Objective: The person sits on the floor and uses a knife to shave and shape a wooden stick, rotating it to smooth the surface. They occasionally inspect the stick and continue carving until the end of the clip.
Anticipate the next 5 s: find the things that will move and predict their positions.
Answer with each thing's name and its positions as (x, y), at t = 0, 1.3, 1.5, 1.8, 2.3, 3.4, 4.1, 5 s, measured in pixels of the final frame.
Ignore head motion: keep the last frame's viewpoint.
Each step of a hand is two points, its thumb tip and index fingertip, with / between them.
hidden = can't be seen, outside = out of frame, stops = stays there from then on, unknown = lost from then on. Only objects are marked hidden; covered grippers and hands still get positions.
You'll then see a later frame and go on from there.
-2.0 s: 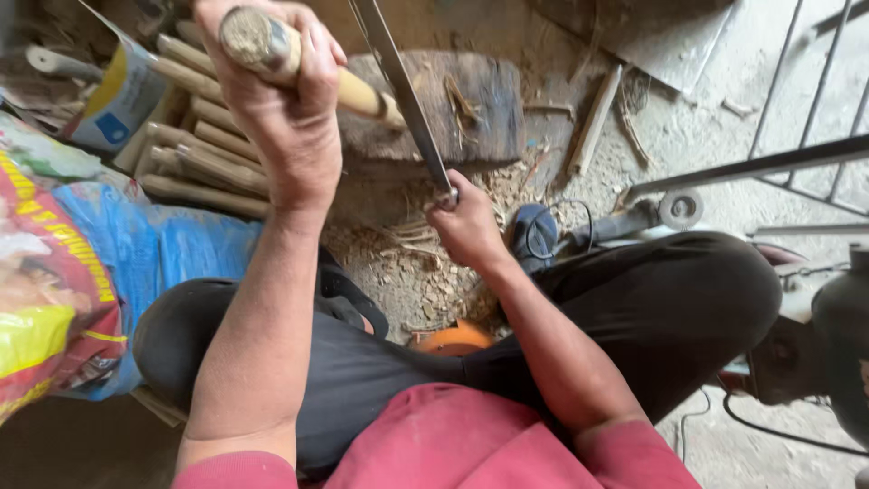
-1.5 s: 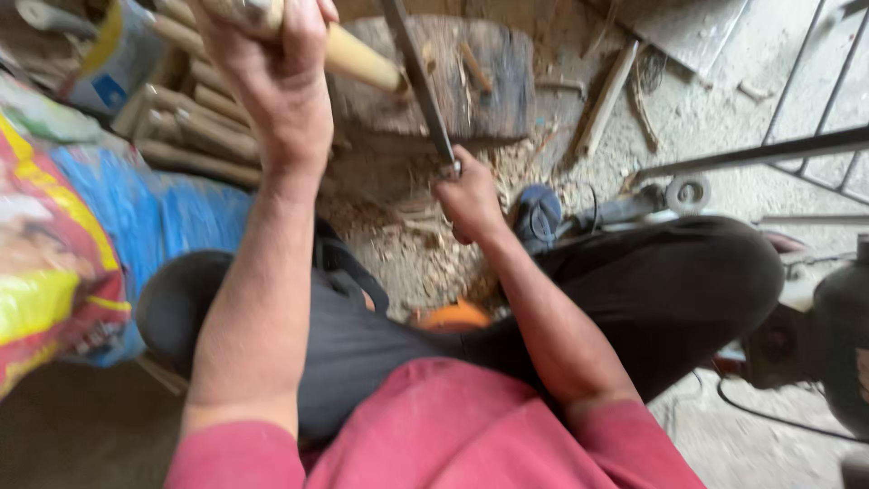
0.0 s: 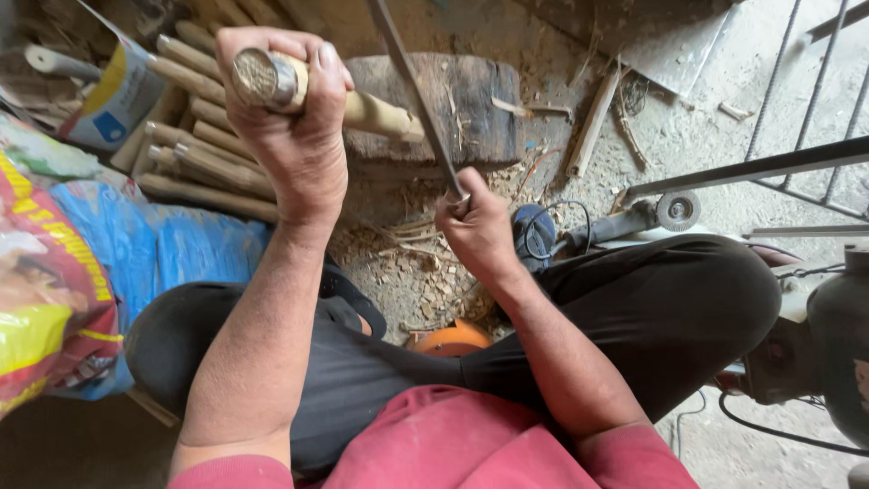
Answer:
wooden stick with metal ferrule: (348, 109) (370, 120) (372, 120) (377, 113) (377, 121) (360, 127) (369, 129) (364, 133)
long-bladed knife: (424, 115) (426, 133) (436, 137) (449, 122) (443, 128) (436, 138) (425, 133) (421, 131)
left hand: (328, 56)/(302, 72) (362, 74)/(339, 84) (368, 99)/(343, 101) (381, 85)/(356, 80) (376, 89)/(352, 91) (353, 99)/(329, 101) (366, 97)/(345, 98) (365, 94)/(341, 97)
right hand: (445, 203)/(455, 206) (444, 206)/(448, 201) (425, 228)/(429, 217) (450, 186)/(461, 188) (441, 196)/(454, 201) (444, 206)/(452, 210) (445, 209)/(444, 193) (442, 202)/(440, 182)

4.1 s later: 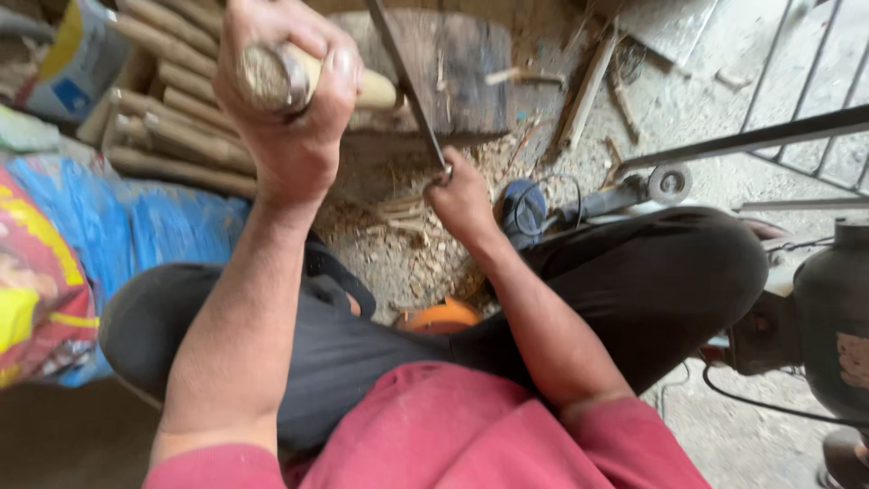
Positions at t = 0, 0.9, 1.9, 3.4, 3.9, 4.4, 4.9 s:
wooden stick with metal ferrule: (346, 86) (341, 90) (357, 92) (330, 75) (329, 77) (332, 67) (338, 89)
long-bladed knife: (411, 95) (406, 92) (416, 99) (405, 103) (404, 98) (394, 92) (398, 108)
left hand: (341, 46)/(316, 47) (339, 42)/(310, 45) (337, 55)/(308, 56) (314, 30)/outside (311, 18)/outside (313, 36)/(264, 9) (319, 56)/(280, 42)
right hand: (433, 179)/(433, 161) (430, 171)/(428, 150) (439, 164)/(437, 149) (428, 178)/(429, 166) (421, 178)/(419, 163) (421, 176)/(424, 170) (431, 190)/(434, 185)

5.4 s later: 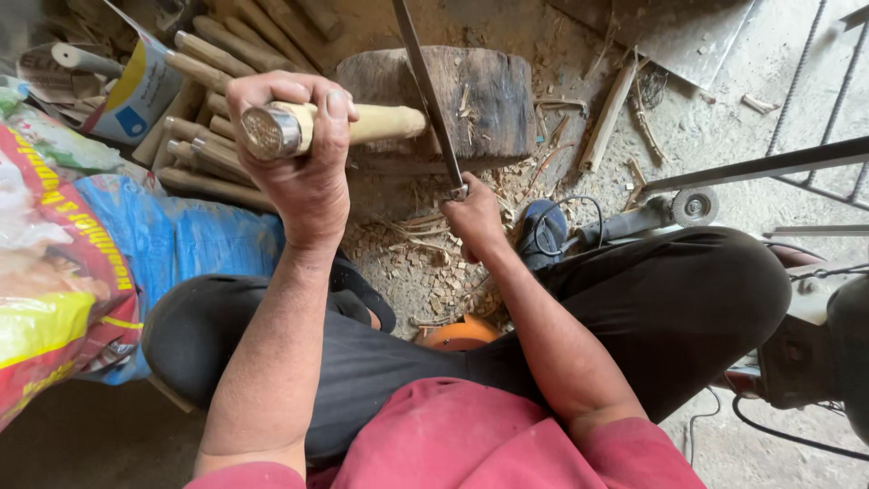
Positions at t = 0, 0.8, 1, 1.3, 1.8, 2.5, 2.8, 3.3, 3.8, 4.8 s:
wooden stick with metal ferrule: (353, 125) (358, 122) (349, 137) (359, 140) (373, 139) (348, 127) (344, 131) (351, 124) (340, 131) (352, 133)
long-bladed knife: (432, 106) (421, 113) (412, 128) (403, 139) (429, 129) (415, 128) (413, 132) (413, 118) (428, 132) (446, 136)
left hand: (337, 100)/(303, 114) (354, 100)/(322, 107) (335, 120)/(300, 123) (346, 115)/(307, 120) (360, 113)/(325, 116) (332, 109)/(300, 106) (332, 111)/(301, 109) (334, 98)/(301, 96) (333, 93)/(296, 85) (341, 115)/(308, 99)

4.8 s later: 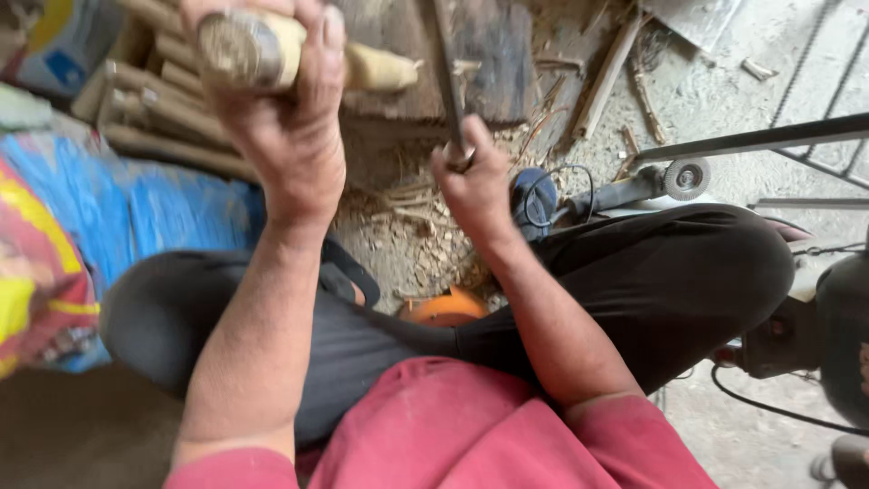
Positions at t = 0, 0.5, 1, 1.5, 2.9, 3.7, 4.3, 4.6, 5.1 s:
wooden stick with metal ferrule: (339, 65) (328, 40) (328, 52) (316, 53) (300, 36) (310, 42) (322, 63) (310, 87) (309, 40)
long-bladed knife: (445, 79) (422, 67) (405, 73) (419, 72) (432, 60) (414, 68) (428, 79) (400, 95) (427, 76)
left hand: (325, 40)/(281, 15) (316, 14)/(269, 2) (313, 3)/(267, 0) outside/(245, 4) outside outside (301, 7)/outside outside (275, 12)/outside
right hand: (438, 150)/(445, 152) (443, 157)/(444, 140) (438, 147)/(443, 129) (448, 152)/(449, 126) (441, 158)/(441, 140) (439, 169)/(440, 151) (437, 152)/(446, 154) (433, 170)/(425, 155) (439, 156)/(450, 156)

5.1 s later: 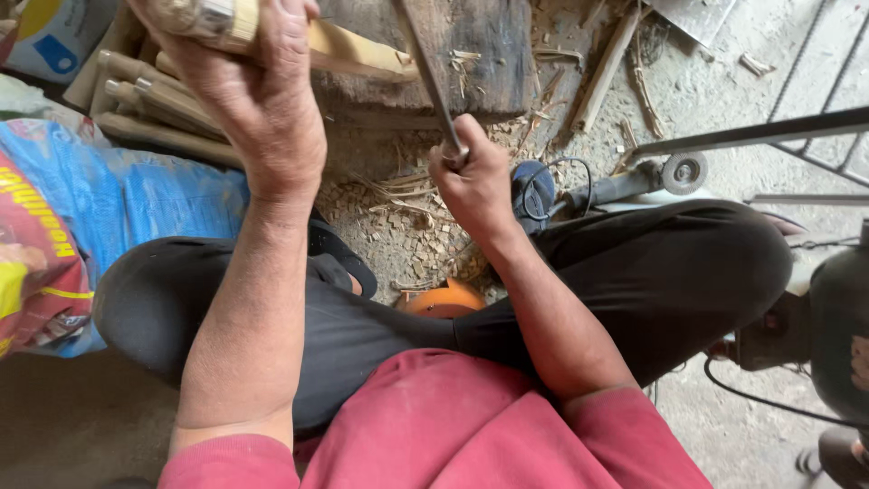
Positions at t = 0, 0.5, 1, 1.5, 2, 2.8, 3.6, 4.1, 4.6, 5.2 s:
wooden stick with metal ferrule: (315, 45) (321, 48) (313, 59) (314, 67) (323, 82) (284, 37) (306, 20) (302, 29) (289, 44) (299, 43)
long-bladed knife: (429, 82) (411, 82) (425, 76) (418, 87) (400, 92) (411, 76) (413, 61) (406, 66) (434, 77) (409, 79)
left hand: (282, 17)/outside (300, 21)/outside (288, 11)/outside (297, 30)/outside (299, 30)/(237, 1) (250, 9)/outside (282, 6)/outside (285, 33)/outside outside (284, 23)/outside
right hand: (441, 161)/(452, 161) (442, 157)/(447, 157) (447, 164)/(442, 140) (439, 174)/(435, 158) (435, 171)/(439, 155) (435, 169)/(435, 157) (439, 156)/(444, 139) (444, 163)/(445, 142) (443, 156)/(446, 149) (429, 156)/(432, 152)

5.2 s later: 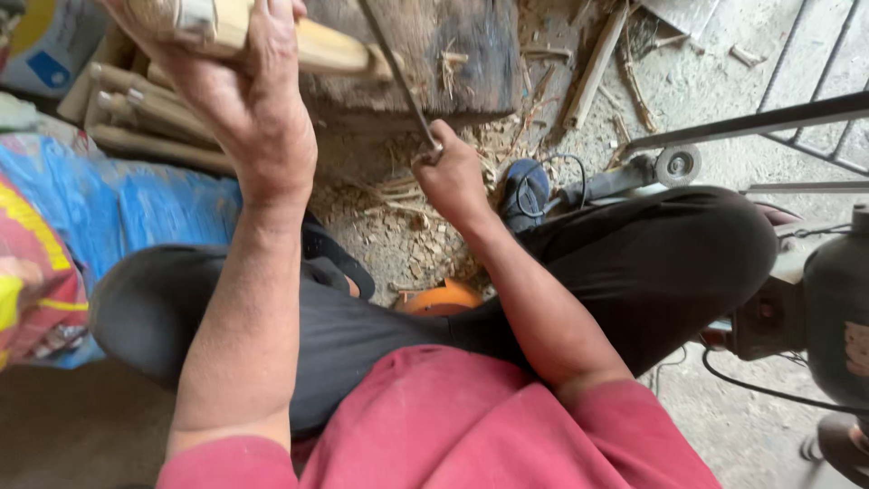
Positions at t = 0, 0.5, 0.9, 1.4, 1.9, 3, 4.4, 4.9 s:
wooden stick with metal ferrule: (292, 43) (301, 57) (300, 54) (305, 39) (265, 50) (328, 37) (292, 64) (296, 44)
long-bladed knife: (402, 79) (401, 81) (405, 81) (419, 75) (369, 47) hidden (426, 73) (443, 61)
left hand: (276, 24)/outside (280, 20)/outside (280, 21)/outside (293, 21)/outside (272, 45)/(259, 18) (317, 61)/(319, 15) (306, 20)/(243, 8) (292, 19)/(266, 33)
right hand: (423, 155)/(427, 151) (428, 162)/(429, 151) (437, 164)/(434, 140) (437, 169)/(437, 145) (414, 154)/(423, 112) (378, 201)/(390, 129) (424, 169)/(438, 172) (436, 161)/(445, 160)

